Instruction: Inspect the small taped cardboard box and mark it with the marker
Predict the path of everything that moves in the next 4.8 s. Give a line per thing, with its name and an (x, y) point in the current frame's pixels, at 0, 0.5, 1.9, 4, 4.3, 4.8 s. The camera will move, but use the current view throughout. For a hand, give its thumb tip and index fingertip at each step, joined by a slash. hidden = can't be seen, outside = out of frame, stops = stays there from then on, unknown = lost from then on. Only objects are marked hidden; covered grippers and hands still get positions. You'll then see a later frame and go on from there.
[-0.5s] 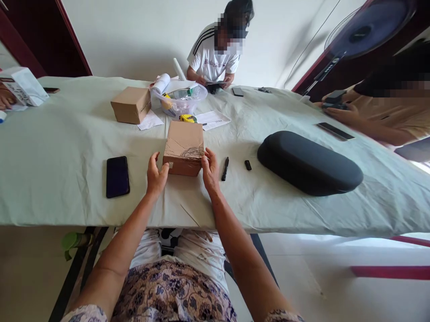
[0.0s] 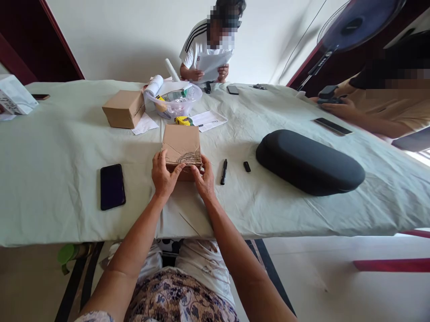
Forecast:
small taped cardboard box: (181, 150) (179, 150) (191, 155) (182, 160) stops
left hand: (184, 163)/(168, 151) (169, 160)/(167, 155) (153, 155)/(161, 158) (154, 159)/(147, 140) stops
right hand: (191, 166)/(197, 154) (199, 165)/(196, 156) (207, 169)/(219, 152) (214, 162)/(211, 167) stops

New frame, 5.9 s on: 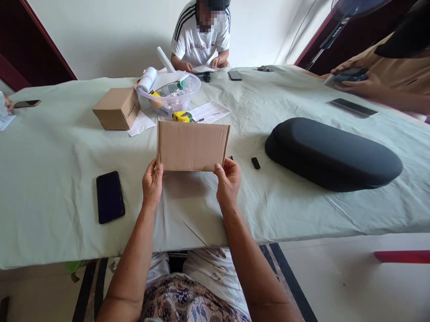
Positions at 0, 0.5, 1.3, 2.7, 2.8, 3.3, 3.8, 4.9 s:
small taped cardboard box: (192, 147) (189, 151) (176, 156) (184, 154) (184, 154) (176, 148) (183, 147) (181, 145)
left hand: (160, 163)/(161, 158) (183, 172)/(158, 163) (166, 167)/(146, 153) (182, 174)/(174, 161) (179, 173)/(173, 160) (156, 170)/(153, 157) (156, 169)/(157, 159) (174, 170)/(167, 163)
right hand: (216, 164)/(221, 161) (196, 170)/(221, 158) (199, 178)/(194, 174) (215, 164)/(214, 164) (215, 164)/(212, 165) (210, 165)/(208, 162) (190, 176)/(196, 161) (197, 173)/(199, 161)

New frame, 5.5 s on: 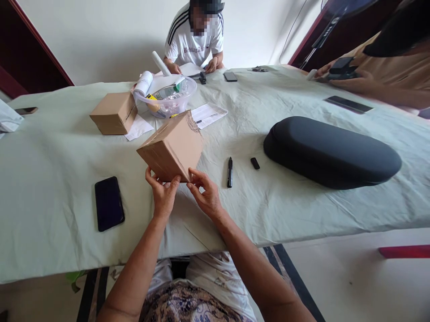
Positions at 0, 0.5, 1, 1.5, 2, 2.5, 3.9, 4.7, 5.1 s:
small taped cardboard box: (173, 148) (179, 148) (188, 150) (189, 155) (187, 156) (186, 158) (180, 158) (182, 156) (186, 157)
left hand: (178, 175)/(153, 164) (185, 177)/(157, 162) (174, 175)/(163, 159) (159, 170)/(166, 166) (150, 172)/(161, 162) (155, 171)/(162, 162) (151, 169)/(152, 167) (168, 171)/(147, 161) (189, 179)/(148, 164)
right hand: (189, 183)/(188, 170) (186, 184)/(183, 174) (199, 171)/(205, 163) (221, 165)/(224, 162) (225, 163)/(221, 167) (224, 164)/(221, 168) (216, 167)/(212, 164) (218, 167)/(216, 167) (189, 177)/(219, 160)

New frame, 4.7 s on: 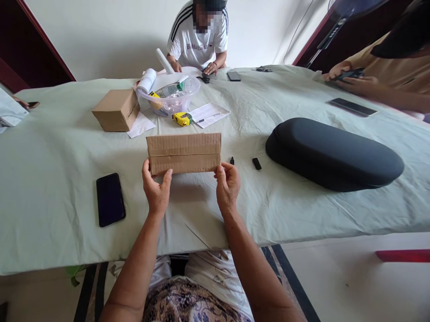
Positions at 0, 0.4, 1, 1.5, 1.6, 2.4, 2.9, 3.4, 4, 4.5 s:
left hand: (170, 169)/(149, 158) (191, 177)/(150, 161) (175, 171)/(141, 158) (153, 168)/(151, 166) (153, 169)/(151, 166) (155, 172)/(152, 171) (158, 170)/(149, 162) (181, 175)/(164, 160) (181, 173)/(159, 160) (186, 176)/(158, 158)
right hand: (220, 165)/(218, 166) (191, 175)/(221, 159) (223, 170)/(219, 167) (222, 166)/(219, 168) (221, 166)/(217, 168) (208, 175)/(208, 172) (214, 168)/(216, 165) (196, 174)/(218, 159) (207, 173)/(211, 163) (201, 180)/(200, 171)

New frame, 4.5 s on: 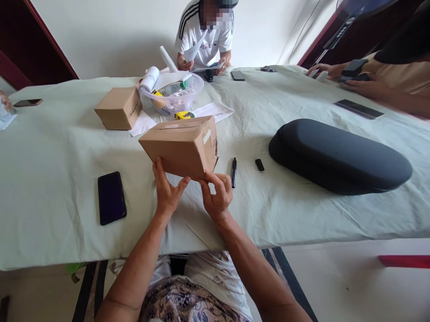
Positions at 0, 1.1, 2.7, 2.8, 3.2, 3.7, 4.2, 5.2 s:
small taped cardboard box: (181, 148) (187, 147) (201, 147) (200, 147) (193, 148) (204, 151) (200, 149) (196, 150)
right hand: (203, 180)/(203, 171) (192, 188)/(183, 178) (192, 177)/(222, 158) (193, 177)/(218, 159) (201, 175)/(204, 169) (223, 173)/(217, 175) (213, 172)/(211, 174) (203, 171)/(211, 176)

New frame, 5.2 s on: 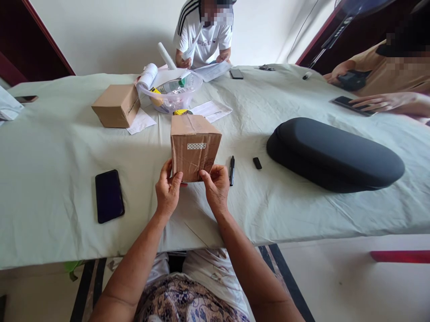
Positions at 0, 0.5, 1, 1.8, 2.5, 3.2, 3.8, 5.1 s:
small taped cardboard box: (194, 148) (195, 149) (180, 146) (176, 145) (179, 144) (177, 144) (176, 144) (181, 144)
black marker pen: (232, 170) (232, 170) (232, 166) (211, 165) (211, 188) (221, 186) (220, 168) (227, 173)
left hand: (180, 171)/(172, 159) (180, 172)/(173, 160) (166, 167)/(162, 162) (165, 166)/(159, 167) (167, 167)/(160, 167) (167, 166)/(160, 167) (165, 166)/(159, 166) (131, 178)/(124, 170)
right hand: (201, 169)/(209, 174) (201, 169)/(210, 174) (221, 166)/(222, 163) (203, 174)/(207, 158) (201, 184)/(202, 181) (211, 181)/(210, 176) (205, 170)/(215, 159) (194, 173)/(195, 157)

